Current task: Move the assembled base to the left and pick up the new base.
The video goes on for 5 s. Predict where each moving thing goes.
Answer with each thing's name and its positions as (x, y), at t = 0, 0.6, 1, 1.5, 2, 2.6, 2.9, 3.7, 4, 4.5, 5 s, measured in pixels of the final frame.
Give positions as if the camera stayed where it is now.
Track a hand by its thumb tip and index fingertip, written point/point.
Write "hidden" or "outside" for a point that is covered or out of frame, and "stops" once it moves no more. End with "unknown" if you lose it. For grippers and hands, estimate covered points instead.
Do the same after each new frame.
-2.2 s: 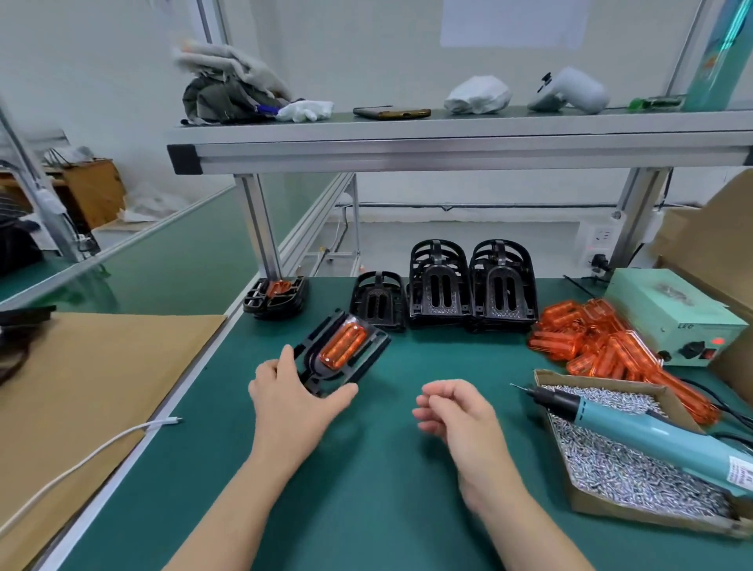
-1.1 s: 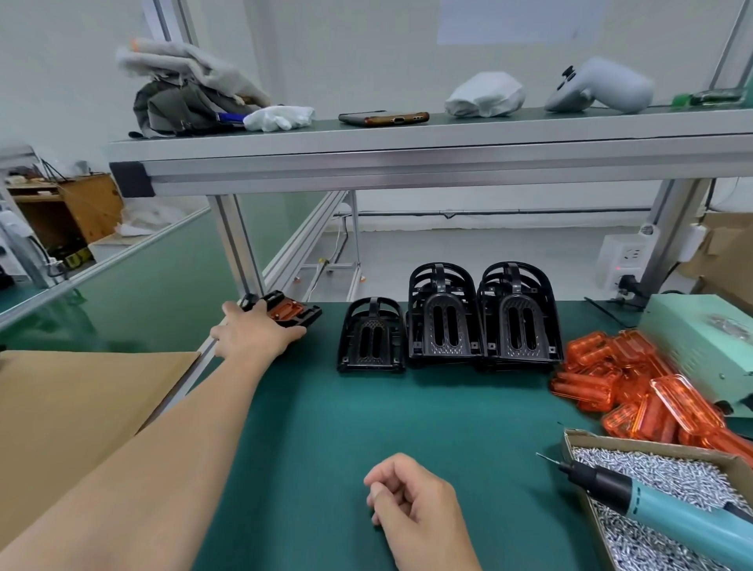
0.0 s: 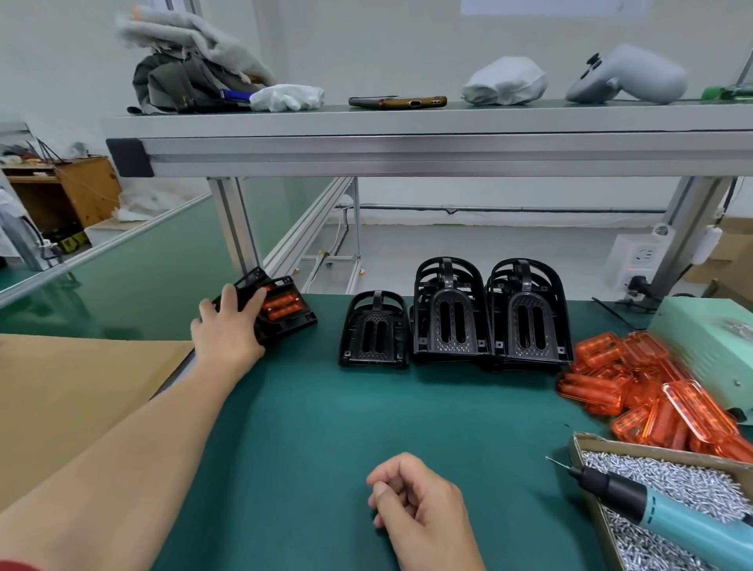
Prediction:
black plastic pedal base: (375, 327) (375, 327) (375, 327) (375, 327) (375, 327) (375, 327) (361, 328) (378, 406) (382, 435) (431, 513) (413, 550)
left hand: (258, 347)/(259, 289) (269, 358)/(255, 300) (264, 348)/(253, 302) (271, 354)/(255, 307) (271, 348)/(238, 300) (348, 339)/(337, 339) (320, 355)/(323, 349) (336, 456)/(341, 446) (325, 480)/(336, 472) (315, 468)/(340, 474) (345, 509)/(347, 476)
right hand: (383, 490)/(372, 496) (382, 491)/(371, 498) (381, 491)/(371, 496) (382, 492)/(370, 498) (381, 491)/(369, 496) (385, 485)/(375, 493) (392, 479)/(383, 480) (423, 454)/(456, 404) (426, 470)/(450, 417) (460, 546)/(454, 516) outside

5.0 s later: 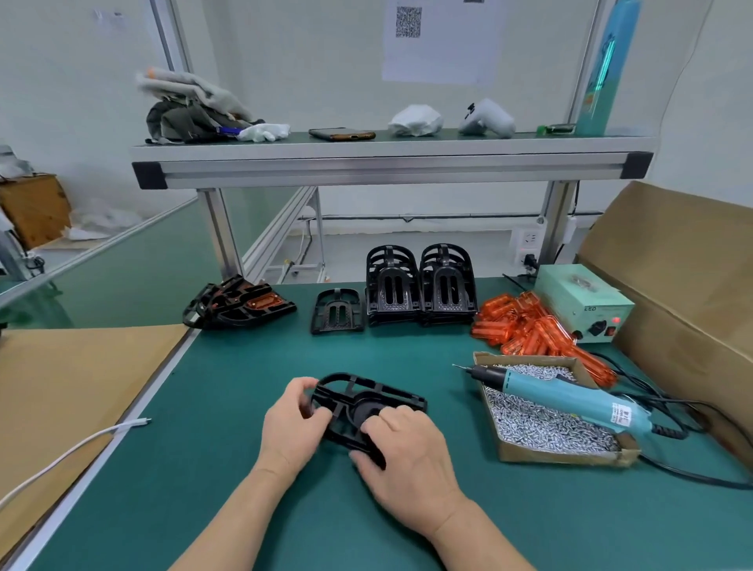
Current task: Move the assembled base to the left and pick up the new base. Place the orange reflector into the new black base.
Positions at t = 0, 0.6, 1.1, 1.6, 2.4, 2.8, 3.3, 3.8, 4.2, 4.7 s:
black plastic pedal base: (366, 412) (373, 428) (386, 443) stops
orange reflector: hidden hidden hidden (551, 324) (405, 342) (391, 359) (390, 362) (392, 360) (383, 362) (395, 426)
left hand: (322, 410)/(322, 388) (320, 412)/(334, 393) (337, 410)/(328, 419) (337, 414)/(346, 415) (338, 411)/(344, 417) (338, 412)/(344, 416) (338, 412)/(345, 416) (392, 373)/(400, 386) (369, 369)/(376, 373) (391, 407)/(394, 408)
right hand: (356, 451)/(373, 443) (537, 323)/(565, 316) (541, 339)/(559, 333) (555, 334)/(556, 317) (399, 361)/(405, 326) (390, 379)/(390, 337) (392, 384)/(395, 341) (391, 376)/(401, 342) (403, 391)/(399, 363) (457, 395)/(448, 377)

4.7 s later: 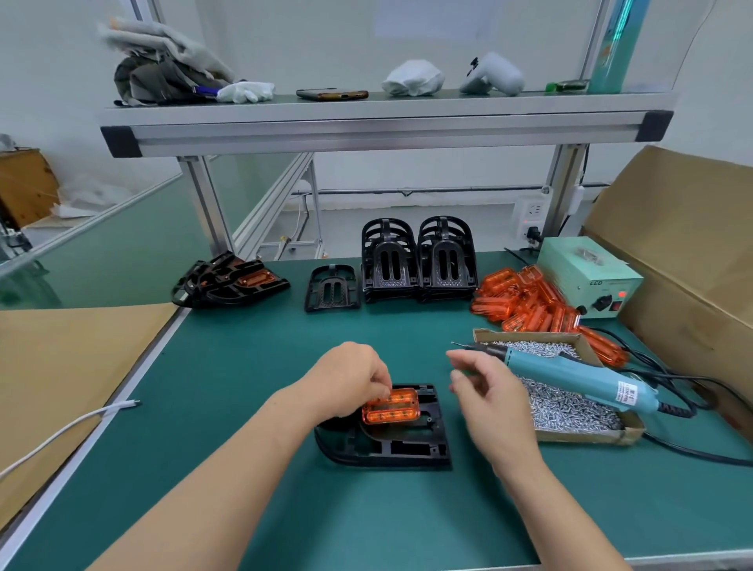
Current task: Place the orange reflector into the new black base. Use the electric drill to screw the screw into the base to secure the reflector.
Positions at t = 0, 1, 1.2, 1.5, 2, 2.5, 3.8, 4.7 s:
orange reflector: (391, 406) (409, 414) (408, 415) (407, 417) (407, 419) (400, 418) (407, 413) (417, 427)
teal electric screwdriver: (571, 376) (571, 376) (571, 376) (571, 376) (571, 376) (571, 376) (567, 375) (637, 331)
left hand: (387, 387)/(390, 388) (344, 384)/(353, 385) (345, 390)/(354, 383) (339, 390)/(352, 384) (334, 386)/(350, 379) (334, 385)/(350, 379) (396, 392)/(400, 369) (480, 368)/(487, 365)
right hand: (455, 374)/(446, 356) (412, 425)/(406, 388) (415, 424)/(406, 388) (413, 425)/(401, 391) (417, 433)/(407, 399) (409, 432)/(401, 398) (553, 367)/(543, 368) (623, 303)/(615, 313)

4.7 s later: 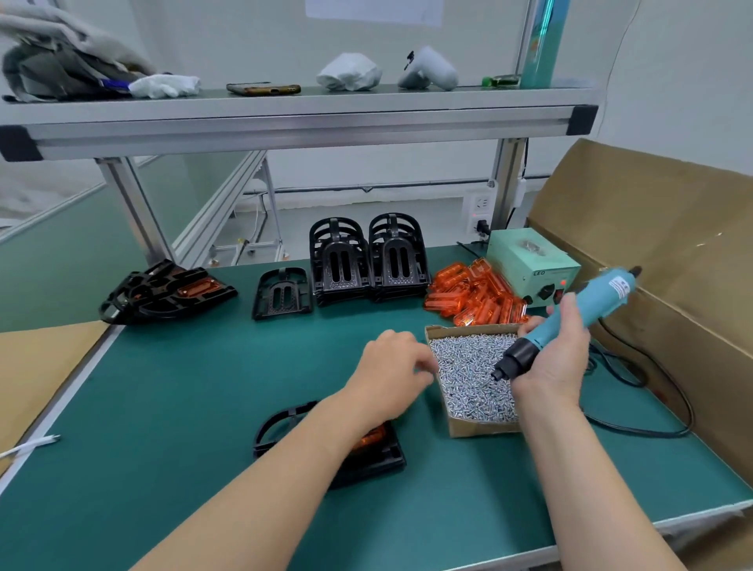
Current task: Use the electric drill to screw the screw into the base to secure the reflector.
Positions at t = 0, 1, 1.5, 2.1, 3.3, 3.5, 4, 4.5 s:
teal electric screwdriver: (567, 321) (545, 308) (510, 303) (500, 308) (479, 327) (475, 324) (433, 305) (377, 315)
small silver screw: hidden hidden (410, 387) (393, 396) (375, 402) (375, 407) (377, 420) hidden
left hand: (429, 367)/(437, 363) (439, 381)/(441, 379) (397, 394)/(407, 391) (389, 404)/(398, 377) (358, 403)/(370, 391) (362, 404)/(372, 384) (373, 467)/(336, 382) (373, 468)/(337, 384)
right hand: (559, 293)/(553, 303) (520, 281)/(517, 287) (489, 265)/(489, 276) (476, 273)/(479, 286) (457, 296)/(461, 305) (452, 295)/(457, 306) (396, 287)/(407, 301) (345, 304)/(360, 320)

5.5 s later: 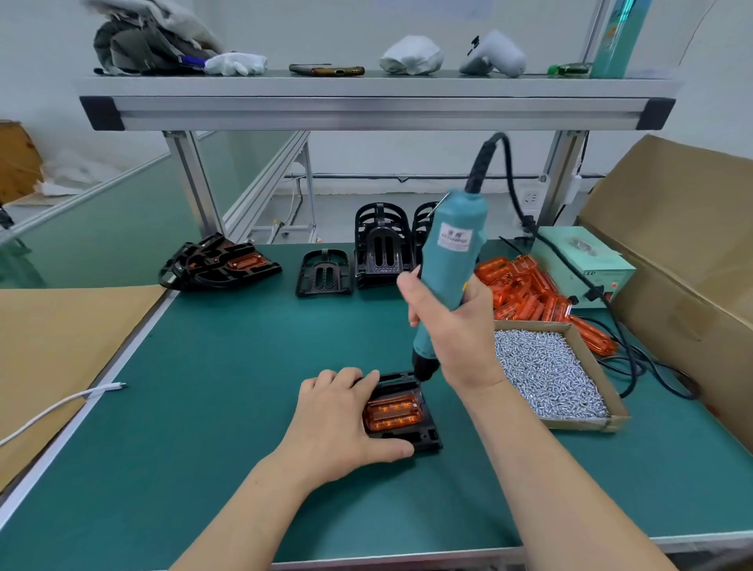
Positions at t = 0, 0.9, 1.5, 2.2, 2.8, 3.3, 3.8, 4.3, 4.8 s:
teal electric screwdriver: (447, 280) (579, 353) (577, 353) (565, 326) (547, 321) (534, 323) (511, 320) (456, 287) (370, 292)
small silver screw: hidden hidden hidden (458, 369) (433, 369) (424, 368) (395, 373) (377, 394) hidden
left hand: (411, 444)/(377, 363) (491, 351)/(498, 351) (500, 368)/(504, 378) (454, 377)/(459, 370) (435, 380)/(436, 372) (419, 377)/(424, 363) (391, 377)/(396, 340) (370, 459)/(322, 355) (373, 467)/(315, 353)
right hand: (403, 277)/(413, 293) (580, 315)/(565, 330) (577, 315)/(563, 329) (561, 285)/(553, 298) (538, 279)/(533, 294) (523, 284)/(522, 298) (495, 285)/(499, 301) (422, 261)/(433, 275) (333, 287)/(352, 304)

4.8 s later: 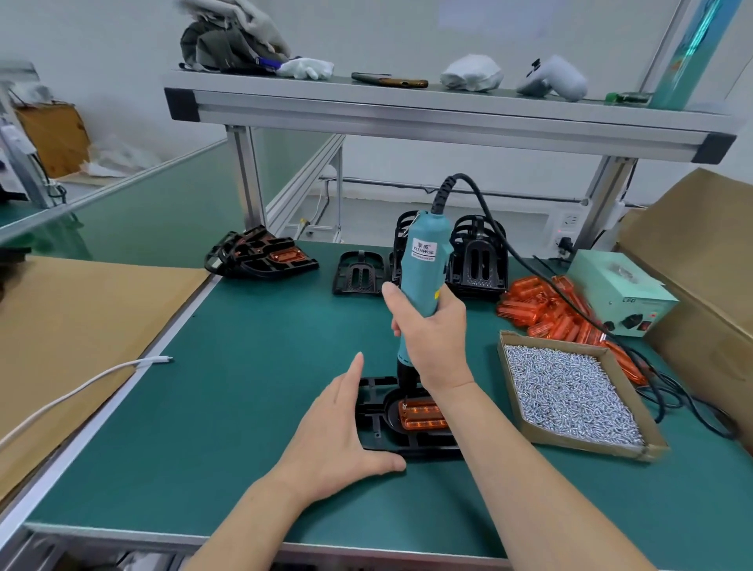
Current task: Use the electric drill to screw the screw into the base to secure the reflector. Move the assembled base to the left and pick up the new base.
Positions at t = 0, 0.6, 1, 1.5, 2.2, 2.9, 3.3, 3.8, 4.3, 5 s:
black plastic pedal base: (402, 418) (401, 417) (401, 418) (402, 417) (406, 415) (395, 398) (336, 332) (281, 274) (272, 281) (278, 280)
orange reflector: (426, 414) (426, 414) (426, 414) (426, 414) (426, 414) (414, 391) (347, 324) (293, 270) (284, 276) (291, 275)
teal electric screwdriver: (421, 294) (384, 300) (381, 302) (402, 294) (592, 366) (593, 378) stops
left hand: (407, 465)/(356, 348) (407, 460)/(360, 347) (408, 459)/(361, 348) (407, 459)/(363, 350) (406, 459)/(365, 352) (396, 443)/(350, 346) (343, 365)/(288, 304) (293, 294)/(241, 248) (280, 307)/(235, 259) (297, 296)/(249, 249)
right hand: (387, 285)/(401, 305) (351, 305)/(370, 314) (347, 313)/(372, 324) (362, 299)/(374, 307) (585, 343)/(585, 346) (552, 382)/(576, 381) (474, 375)/(477, 347) (418, 395)/(406, 389) (416, 400)/(402, 397) (412, 402)/(401, 401)

